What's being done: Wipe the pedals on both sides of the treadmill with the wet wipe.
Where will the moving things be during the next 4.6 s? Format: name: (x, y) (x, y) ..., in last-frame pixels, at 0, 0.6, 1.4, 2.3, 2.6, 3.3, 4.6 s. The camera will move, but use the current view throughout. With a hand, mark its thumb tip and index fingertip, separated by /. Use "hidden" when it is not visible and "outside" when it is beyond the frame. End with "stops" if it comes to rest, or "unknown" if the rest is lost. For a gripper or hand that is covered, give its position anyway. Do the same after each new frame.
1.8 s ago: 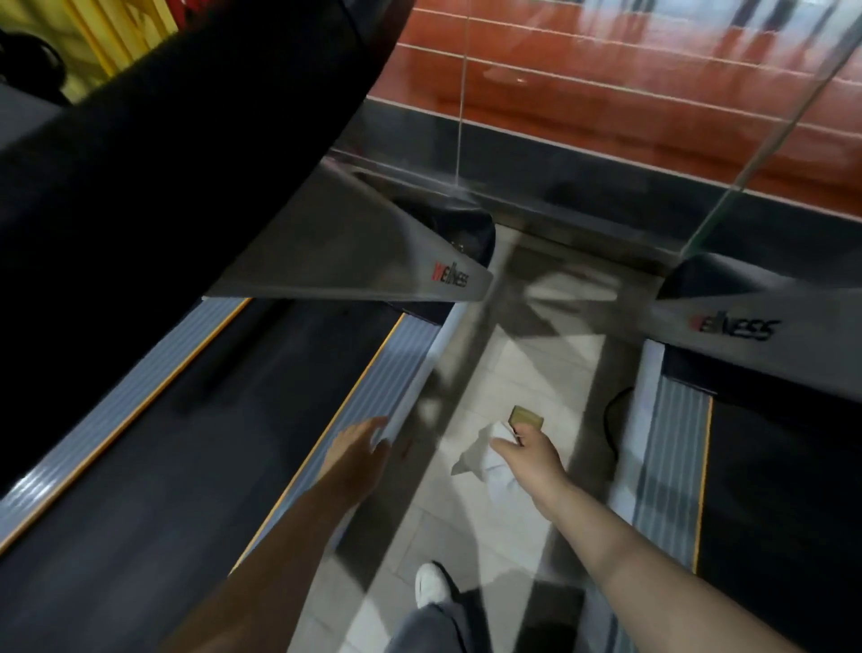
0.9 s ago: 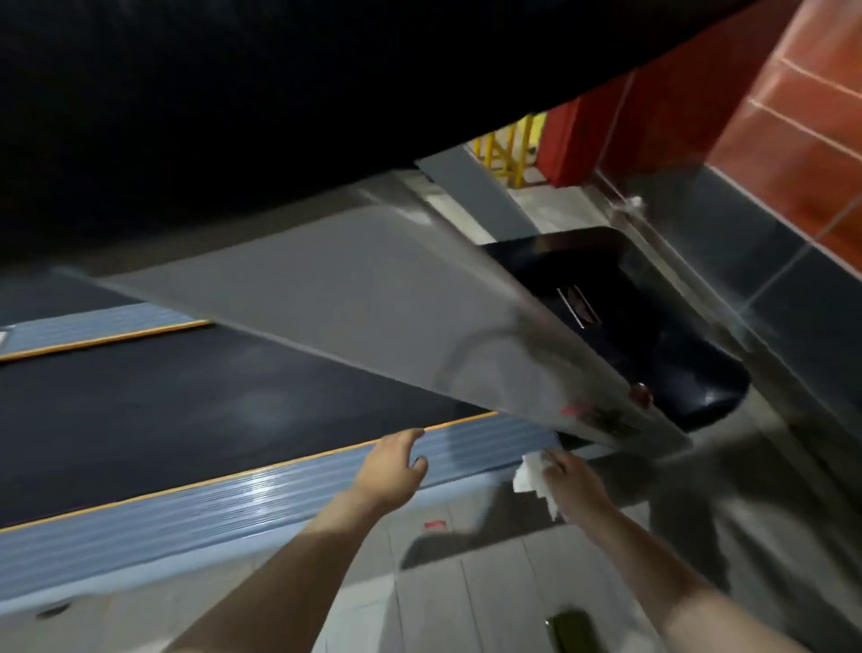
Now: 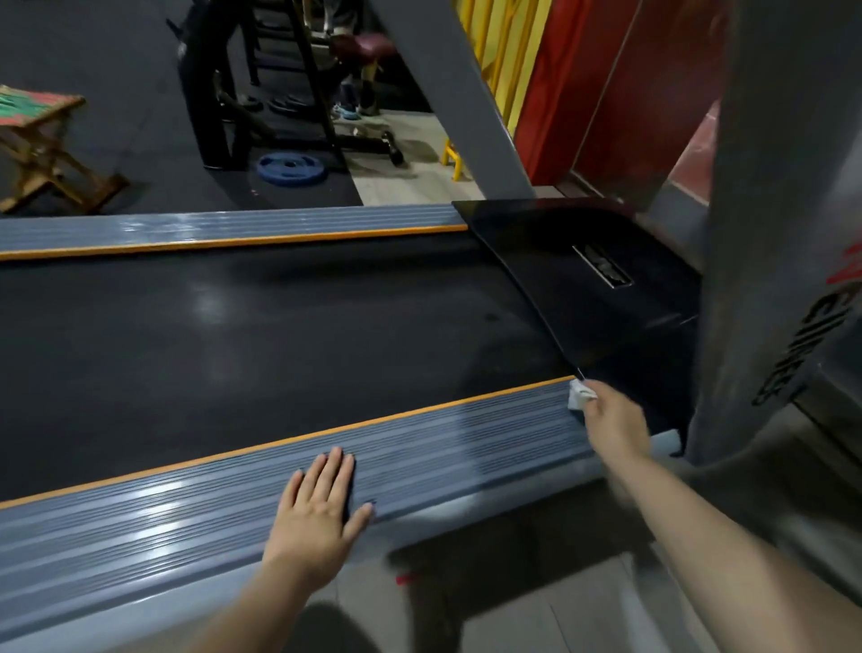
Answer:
white wet wipe: (580, 394) (518, 394) (585, 408) (403, 435) (556, 406) (536, 412) (388, 436)
left hand: (371, 497)/(346, 461) (364, 500)/(345, 447) (370, 496)/(348, 445) (379, 492)/(345, 454) (370, 504)/(344, 457) (369, 498)/(345, 455) (335, 480)/(336, 456)
right hand: (595, 398)/(584, 384) (490, 422)/(503, 394) (544, 429)/(566, 402) (373, 482)/(391, 425) (521, 432)/(537, 407) (507, 444)/(518, 412) (373, 476)/(370, 435)

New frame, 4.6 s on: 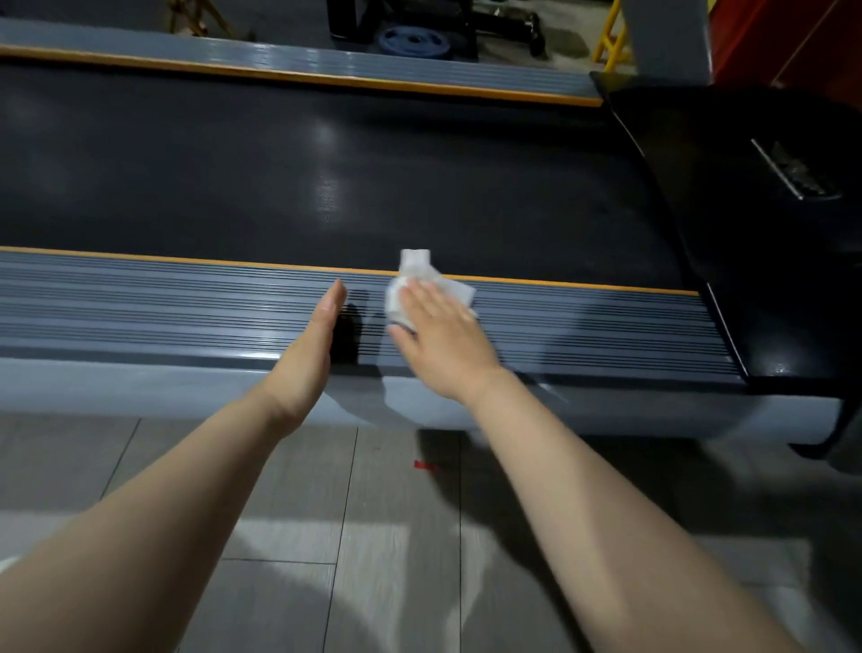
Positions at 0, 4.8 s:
left hand: (341, 299)/(355, 284) (400, 315)/(399, 288)

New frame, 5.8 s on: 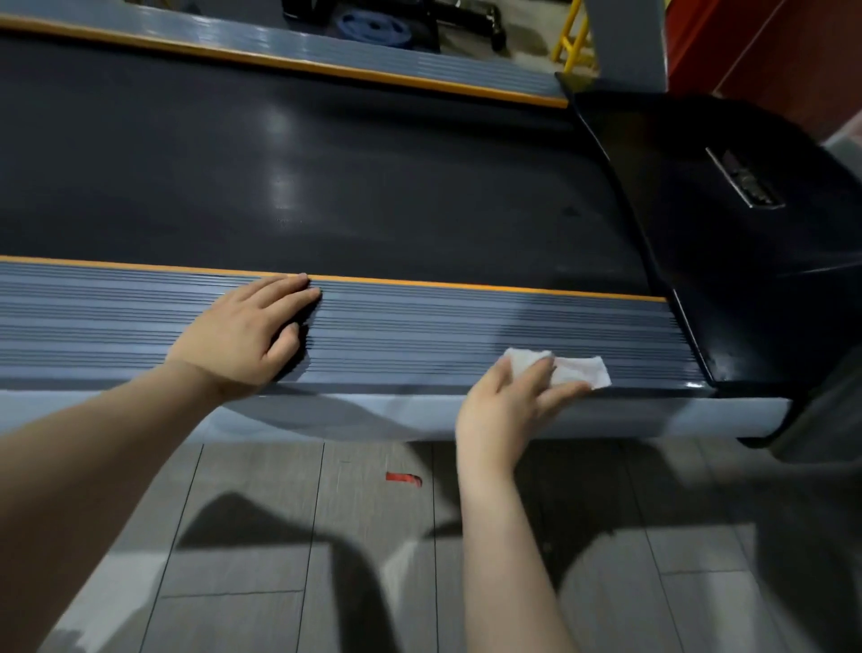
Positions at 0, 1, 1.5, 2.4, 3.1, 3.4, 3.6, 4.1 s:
white wet wipe: (556, 370) (551, 316) (392, 314) (444, 409) (408, 436) (395, 433) (375, 407) (315, 392)
left hand: (295, 323)/(310, 293) (291, 317)/(306, 285) (271, 307)/(289, 273) (274, 316)/(296, 281) stops
right hand: (509, 363)/(542, 362) (515, 328)/(544, 298) (366, 348)/(375, 309) (476, 422)/(436, 407) (449, 457)/(407, 450) (434, 449)/(393, 436) (420, 434)/(374, 413) (348, 432)/(303, 404)

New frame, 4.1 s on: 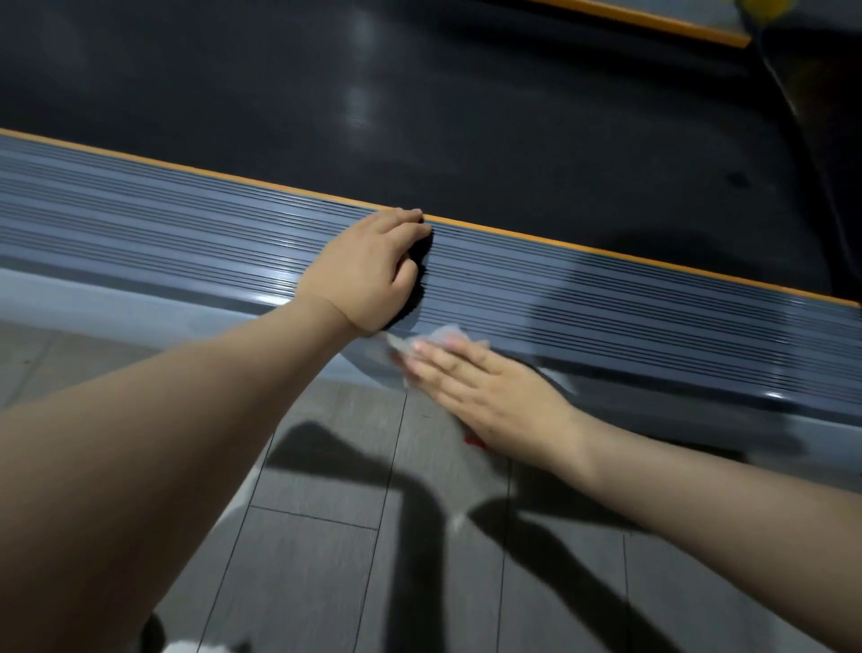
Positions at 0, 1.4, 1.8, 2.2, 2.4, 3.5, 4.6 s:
white wet wipe: (431, 346) (320, 317) (313, 317) (526, 281) (510, 255) (396, 266) (306, 291)
left hand: (406, 257)/(423, 224) (219, 244)/(268, 210) (215, 244)/(264, 211) (214, 241)/(264, 209) (216, 242)/(267, 208) (214, 239)/(256, 196) (213, 234)/(255, 199)
right hand: (458, 394)/(418, 356) (347, 370)/(303, 330) (316, 375)/(282, 320) (493, 285)/(554, 259) (481, 256)/(522, 246) (361, 303)/(389, 242) (266, 302)/(324, 262)

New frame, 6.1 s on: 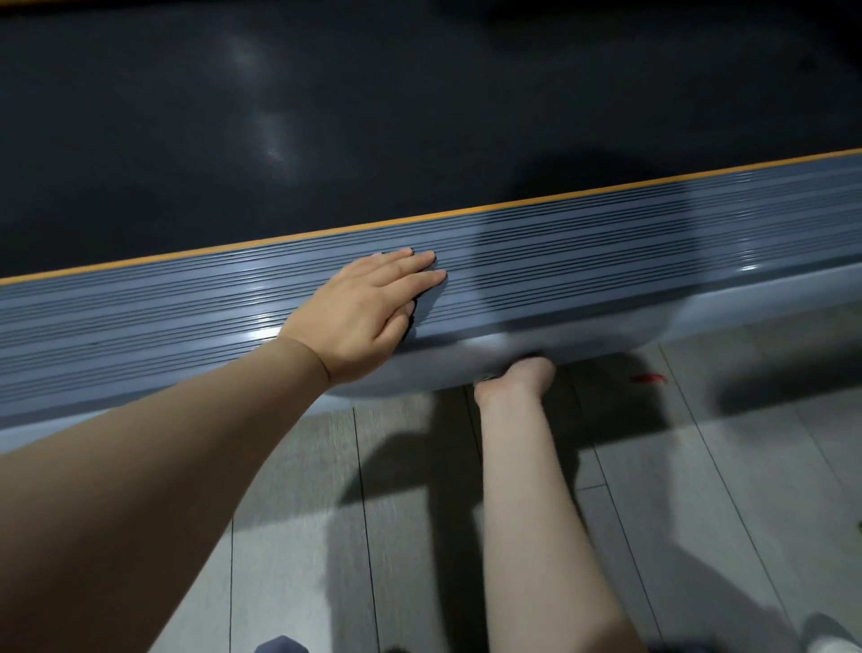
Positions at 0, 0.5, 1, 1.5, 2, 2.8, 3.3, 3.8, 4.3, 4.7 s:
white wet wipe: hidden (498, 368) (525, 349) (475, 237) (417, 265) (318, 239) (235, 267) (168, 312) (271, 306) (150, 295)
left hand: (405, 303)/(436, 267) (402, 297)/(438, 264) (399, 294)/(431, 262) (383, 292)/(404, 238) (367, 275)/(387, 217) (88, 343)/(102, 296) (80, 355)/(100, 304) (40, 354)/(71, 308) outside/(7, 300) outside/(2, 299)

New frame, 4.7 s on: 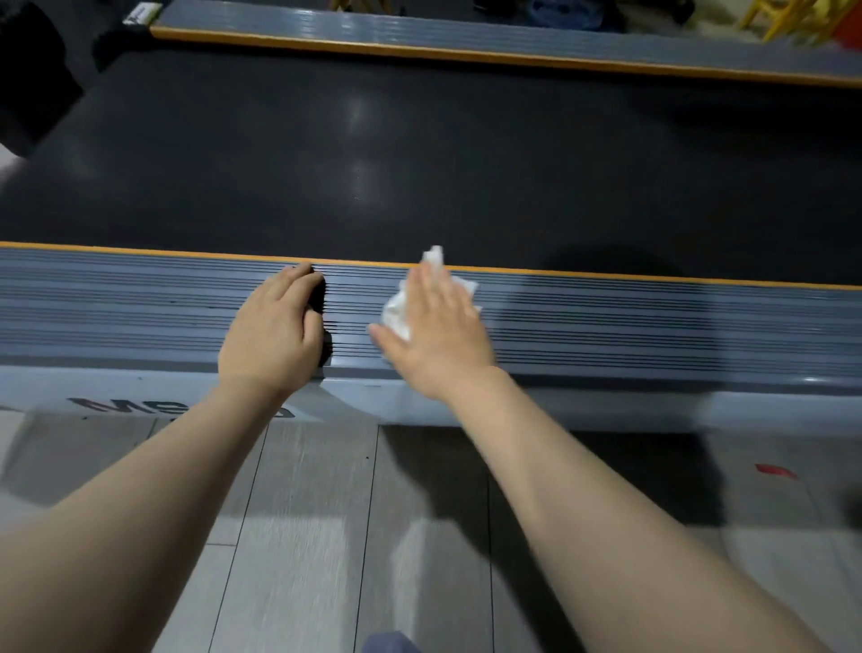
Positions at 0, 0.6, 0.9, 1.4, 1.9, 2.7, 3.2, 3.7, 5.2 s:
white wet wipe: (427, 296) (487, 370) (431, 378) (425, 425) (384, 428) (313, 427) (269, 403) (240, 372) (374, 292)
left hand: (307, 309)/(316, 275) (350, 340)/(356, 294) (345, 335)/(354, 298) (343, 333)/(354, 294) (342, 333)/(355, 294) (201, 315)/(211, 271) (191, 320)/(212, 279) (181, 319)/(213, 276) (186, 307)/(193, 262)
right hand: (374, 322)/(418, 268) (476, 413)/(469, 355) (462, 402)/(418, 384) (466, 443)/(430, 428) (423, 456)/(380, 450) (357, 452)/(314, 439) (305, 434)/(252, 413) (253, 409)/(208, 374) (343, 309)/(374, 261)

